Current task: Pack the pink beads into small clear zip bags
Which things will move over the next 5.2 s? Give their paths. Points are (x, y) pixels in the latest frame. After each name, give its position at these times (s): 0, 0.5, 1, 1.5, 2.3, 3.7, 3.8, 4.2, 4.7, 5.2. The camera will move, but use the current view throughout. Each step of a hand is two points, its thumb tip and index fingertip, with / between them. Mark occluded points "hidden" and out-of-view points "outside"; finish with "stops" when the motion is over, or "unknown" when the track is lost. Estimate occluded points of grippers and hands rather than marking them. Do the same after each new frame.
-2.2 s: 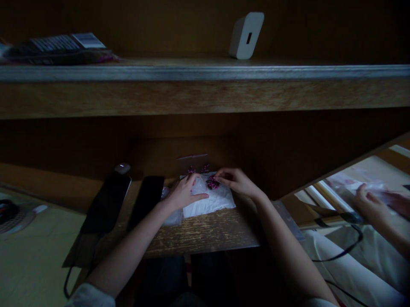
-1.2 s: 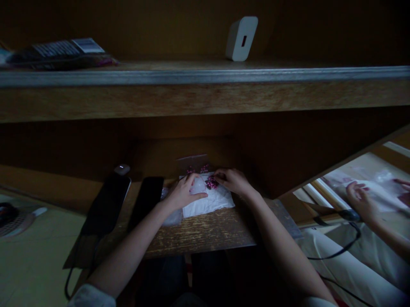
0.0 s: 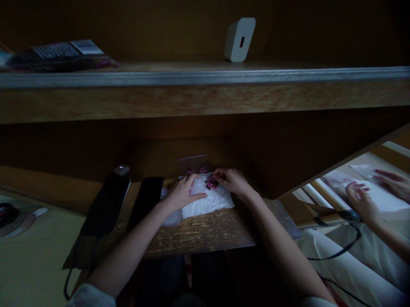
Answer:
small clear zip bag: (197, 184) (197, 184) (196, 184) (194, 182) (195, 187) (197, 191) (197, 192) (183, 164) (184, 162) (186, 163)
left hand: (205, 196)/(199, 181) (205, 196)/(199, 181) (205, 196)/(199, 181) (201, 188)/(198, 175) (197, 177)/(198, 178) (196, 178)/(201, 177) (196, 179)/(201, 178) (175, 152)/(180, 153) (186, 156)/(184, 153) (195, 169)/(192, 159)
right hand: (216, 178)/(214, 179) (212, 182)/(209, 183) (210, 181)/(208, 182) (206, 186)/(199, 183) (203, 178)/(207, 184) (204, 180)/(206, 186) (204, 180)/(206, 186) (212, 172)/(208, 165) (211, 174)/(207, 171) (210, 176)/(206, 173)

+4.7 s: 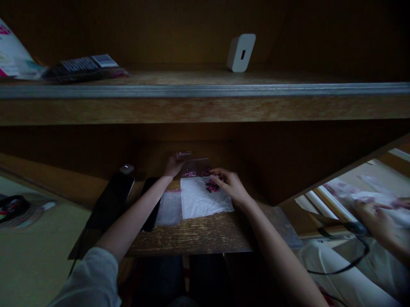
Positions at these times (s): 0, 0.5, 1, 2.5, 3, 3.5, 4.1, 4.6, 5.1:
small clear zip bag: (170, 207) (170, 207) (170, 207) (170, 205) (195, 189) (202, 186) stops
left hand: (188, 159)/(187, 155) (197, 171)/(195, 162) (183, 189)/(183, 183) (171, 191)/(171, 192) (201, 182)/(206, 180) (203, 187)/(207, 177) (209, 199)/(206, 173) (208, 200)/(204, 176) (208, 200)/(204, 176)
right hand: (212, 177)/(209, 174) (211, 179)/(207, 176) (210, 180)/(206, 178) (209, 183)/(206, 185) stops

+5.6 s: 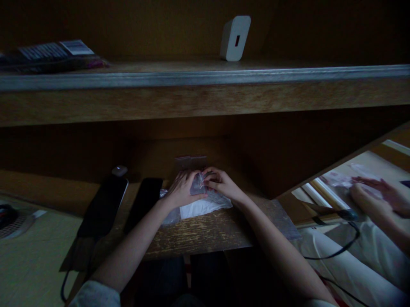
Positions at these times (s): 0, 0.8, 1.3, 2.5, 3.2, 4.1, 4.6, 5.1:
left hand: (206, 196)/(201, 174) (203, 193)/(201, 171) (200, 189)/(198, 169) (207, 194)/(203, 171) stops
right hand: (205, 184)/(204, 176) (205, 181)/(202, 179) (203, 182)/(204, 181) (202, 184)/(199, 182) (219, 175)/(215, 174) (207, 182)/(205, 183) (219, 178)/(216, 179) (217, 178)/(215, 180)

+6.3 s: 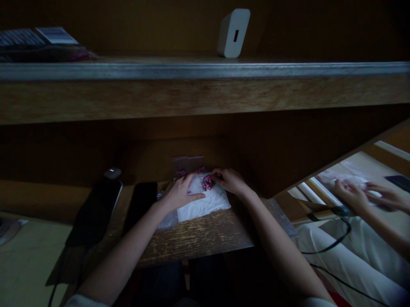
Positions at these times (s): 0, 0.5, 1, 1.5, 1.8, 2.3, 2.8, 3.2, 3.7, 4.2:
right hand: (214, 178)/(211, 179) (214, 178)/(211, 178) (207, 179)/(206, 181) (216, 177)/(213, 177) (214, 179)/(211, 181) (211, 177)/(209, 179) (207, 178)/(204, 179) (212, 176)/(208, 175) (211, 177)/(209, 178) (206, 179)/(205, 180)

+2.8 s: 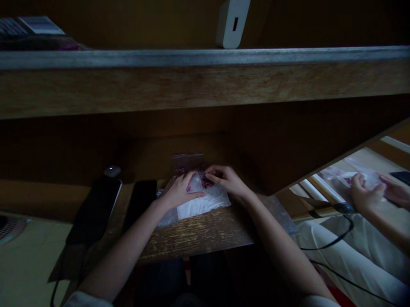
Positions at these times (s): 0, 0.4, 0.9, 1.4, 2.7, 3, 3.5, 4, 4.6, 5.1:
small clear zip bag: (195, 182) (195, 182) (194, 181) (194, 182) (194, 182) (194, 181) (191, 180) (196, 185) (197, 188) (196, 191)
left hand: (203, 195)/(198, 174) (204, 195)/(198, 174) (202, 193)/(197, 173) (203, 193)/(197, 173) (202, 192)/(196, 173) (202, 192)/(196, 172) (199, 188)/(194, 171) (191, 172)/(190, 178) (195, 175)/(193, 182) (196, 180)/(193, 187)
right hand: (207, 176)/(204, 176) (212, 174)/(208, 173) (211, 175)/(209, 176) (205, 176)/(204, 178) (207, 191)/(201, 189) (205, 182)/(205, 181) (198, 189)/(198, 187) (205, 178)/(201, 168) (204, 177)/(201, 163) (203, 181)/(200, 165)

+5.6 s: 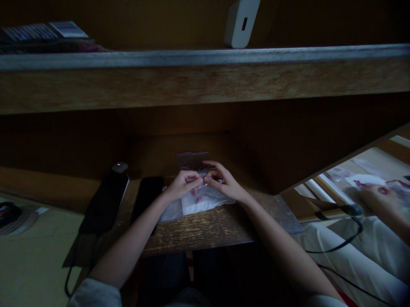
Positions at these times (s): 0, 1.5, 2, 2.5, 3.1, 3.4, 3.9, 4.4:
small clear zip bag: (201, 190) (203, 161) stops
small clear zip bag: (172, 211) (172, 211) (172, 211) (174, 206) (174, 200) (185, 173) (196, 178) (199, 173)
left hand: (203, 180)/(200, 186) (172, 192)/(173, 187) (168, 189)/(167, 192) (168, 186)/(169, 187) (166, 184)/(167, 183) (169, 163)/(168, 163) (197, 177)/(200, 173) (195, 182)/(199, 160)
right hand: (205, 180)/(202, 164) (204, 163)/(204, 162) (208, 160)/(207, 161) (209, 160)/(207, 162) (209, 160)/(207, 163) (207, 160)/(207, 164) (200, 170)/(199, 173) (202, 174)/(204, 177)

